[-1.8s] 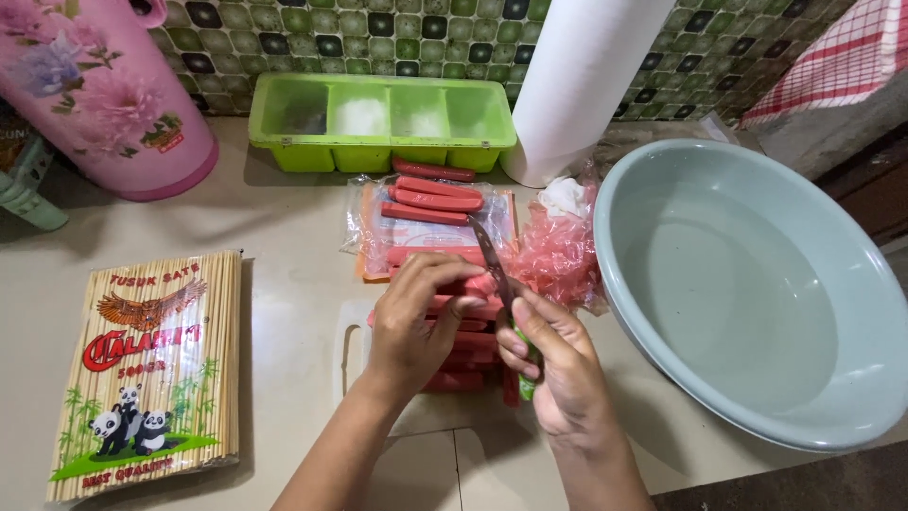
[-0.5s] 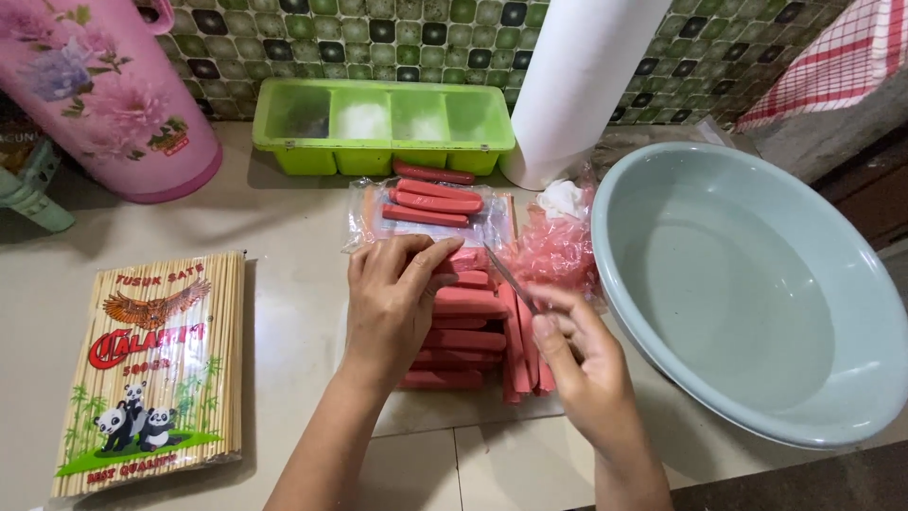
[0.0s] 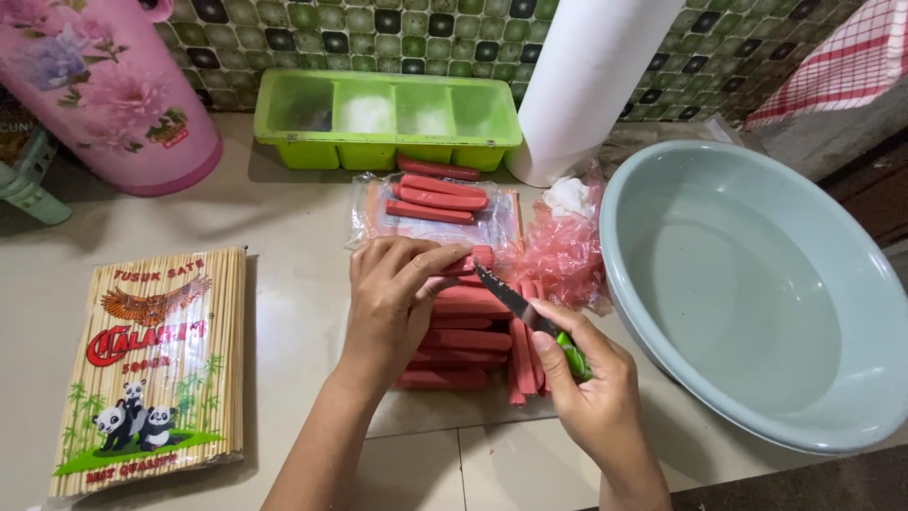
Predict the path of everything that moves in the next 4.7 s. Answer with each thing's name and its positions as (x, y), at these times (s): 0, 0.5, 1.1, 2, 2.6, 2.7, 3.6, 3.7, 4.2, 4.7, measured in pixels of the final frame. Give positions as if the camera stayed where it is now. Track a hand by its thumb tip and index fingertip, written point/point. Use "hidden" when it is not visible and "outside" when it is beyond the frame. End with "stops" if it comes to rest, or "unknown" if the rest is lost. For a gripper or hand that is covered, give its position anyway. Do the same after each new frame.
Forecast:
small knife with green handle: (535, 319) (536, 326) (524, 326) (557, 291) (516, 278) (520, 276) (510, 307) (511, 302) (516, 291) (490, 305)
peeled pink sausage: (445, 264) (443, 277) (435, 282) (458, 306) (453, 285) (443, 283) (473, 294) (475, 290) (442, 279) (455, 290)
left hand: (444, 273)/(463, 249) (457, 284)/(471, 264) (432, 281)/(460, 264) (483, 303)/(498, 294) (461, 291)/(466, 276) (449, 282)/(470, 276) (467, 300)/(483, 246) (467, 294)/(480, 240) (447, 274)/(456, 255) (446, 290)/(460, 279)
right hand: (540, 339)/(536, 304) (541, 343)/(536, 310) (531, 344)/(530, 310) (556, 310)/(562, 274) (527, 285)/(510, 265) (532, 274)/(500, 254) (523, 311)/(495, 287) (524, 308)/(497, 285) (526, 303)/(508, 276) (507, 320)/(479, 266)

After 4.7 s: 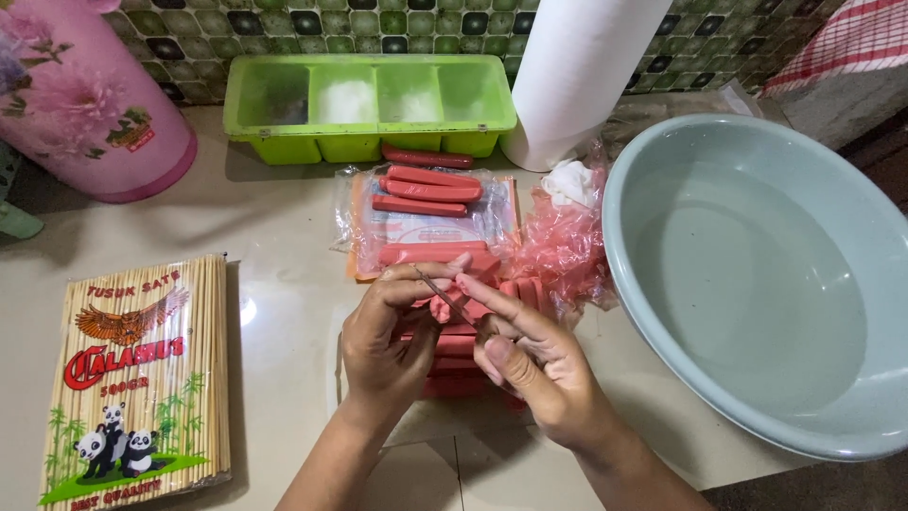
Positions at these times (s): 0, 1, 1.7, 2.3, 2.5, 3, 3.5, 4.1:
small knife with green handle: (475, 324) (485, 318) (483, 306) (535, 307) (520, 319) (516, 311) stops
peeled pink sausage: (437, 307) (440, 301) (450, 297) (421, 292) (391, 274) (369, 262) (374, 267) (375, 268)
left hand: (429, 305)/(440, 297) (454, 311)/(435, 297) (464, 306)/(448, 279) (416, 290)/(440, 275) (402, 269)/(416, 265) (396, 264)/(402, 265) (401, 267)/(408, 263) (389, 264)/(410, 262)
right hand: (493, 344)/(464, 278) (497, 334)/(472, 293) (503, 326)/(478, 279) (543, 326)/(519, 276) (540, 340)/(515, 299) (534, 328)/(505, 288) stops

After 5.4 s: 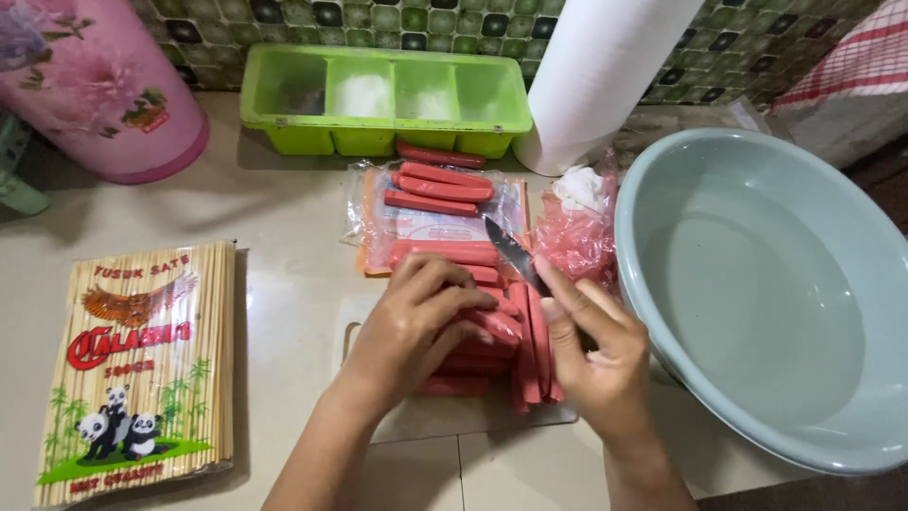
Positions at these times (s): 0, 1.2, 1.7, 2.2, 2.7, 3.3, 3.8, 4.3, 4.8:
small knife with green handle: (541, 285) (516, 320) (515, 304) (514, 289) (561, 277) (580, 269) (569, 265) (579, 261) (603, 268)
peeled pink sausage: (465, 315) (459, 320) (465, 311) (419, 270) (333, 230) (339, 236) (339, 238) (376, 239) (403, 250)
left hand: (482, 316)/(489, 299) (470, 340)/(437, 223) (459, 326)/(444, 279) (416, 277)/(419, 253) (295, 241)/(313, 209) (296, 239)/(323, 216) (298, 240)/(322, 217) (357, 237)/(358, 211) (384, 247)/(381, 217)
right hand: (547, 303)/(542, 258) (523, 327)/(493, 303) (530, 314)/(503, 282) (524, 290)/(505, 258) (574, 268)/(554, 241) (572, 268)/(591, 231) (558, 272)/(575, 245) (570, 275)/(650, 225) (613, 263)/(650, 225)

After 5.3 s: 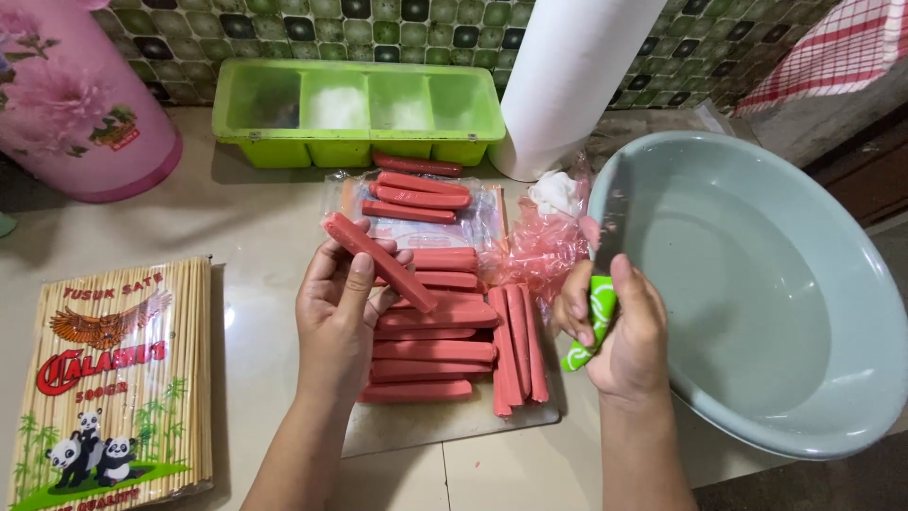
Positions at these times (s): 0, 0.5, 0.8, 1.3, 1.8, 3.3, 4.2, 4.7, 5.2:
small knife with green handle: (604, 273) (566, 272) (507, 323) (509, 306) (506, 312) (504, 311) (498, 306) (523, 305) (498, 327)
peeled pink sausage: (380, 263) (411, 276) (447, 296) (410, 280) (401, 278) (384, 283) (363, 283) (418, 298) (432, 306)
left hand: (362, 259)/(363, 227) (407, 276)/(407, 240) (437, 306)/(449, 281) (411, 289)/(420, 263) (396, 284)/(413, 260) (385, 281)/(422, 267) (400, 275)/(420, 260) (434, 307)/(439, 288) (443, 315)/(439, 286)
right hand: (625, 246)/(566, 281) (547, 273)/(532, 275) (519, 342)/(490, 285) (523, 326)/(519, 296) (515, 330)/(509, 302) (516, 326)/(507, 304) (499, 322)/(497, 295) (534, 306)/(500, 292) (505, 312)/(473, 299)

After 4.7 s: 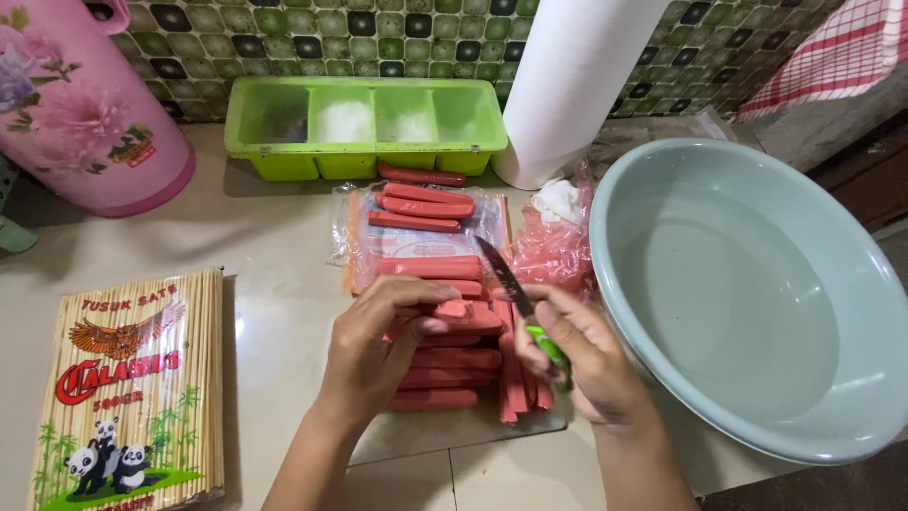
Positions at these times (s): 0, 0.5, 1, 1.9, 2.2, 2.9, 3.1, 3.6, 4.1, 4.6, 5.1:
small knife with green handle: (526, 312) (501, 334) (490, 321) (478, 342) (476, 344) (495, 349) (502, 344) (504, 340) (498, 338) (536, 298) (495, 341)
peeled pink sausage: (423, 307) (437, 314) (445, 315) (377, 296) (388, 312) (384, 299) (387, 298) (387, 299) (386, 299) (422, 317) (444, 325)
left hand: (438, 316)/(443, 296) (447, 323)/(443, 295) (448, 322)/(462, 290) (397, 308)/(374, 271) (409, 314)/(394, 300) (404, 305)/(395, 294) (390, 296)/(400, 291) (404, 292)/(409, 283) (397, 290)/(408, 286) (443, 317)/(471, 318) (432, 321)/(455, 312)
right hand: (537, 313)/(504, 299) (508, 319)/(476, 307) (504, 337)/(482, 301) (487, 353)/(475, 320) (485, 354)/(474, 316) (502, 365)/(502, 312) (507, 361)/(513, 305) (508, 359)/(517, 303) (493, 358)/(511, 302) (542, 318)/(558, 285) (510, 344)/(473, 293)

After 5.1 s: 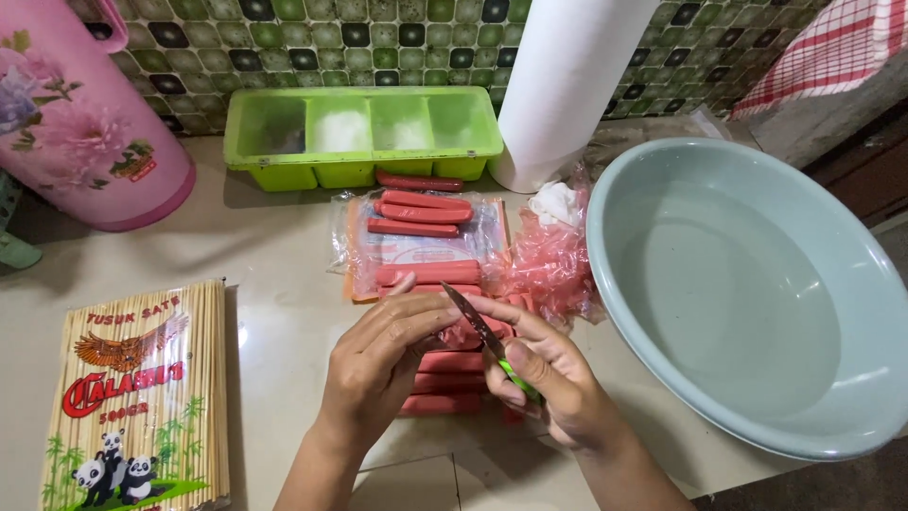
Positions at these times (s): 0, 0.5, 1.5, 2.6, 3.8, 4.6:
small knife with green handle: (494, 345) (485, 338) (568, 286) (555, 293) (494, 322) (477, 387)
peeled pink sausage: (443, 331) (450, 326) (329, 268) (329, 268) (426, 302) (448, 319)
left hand: (431, 327)/(453, 317) (444, 330)/(445, 310) (272, 280)/(260, 261) (273, 278)/(265, 262) (386, 299)/(382, 258) (447, 342)/(445, 324)
right hand: (509, 348)/(471, 298) (503, 346)/(474, 312) (575, 279)/(578, 305) (551, 304)/(571, 266) (468, 345)/(474, 315) (477, 401)/(464, 321)

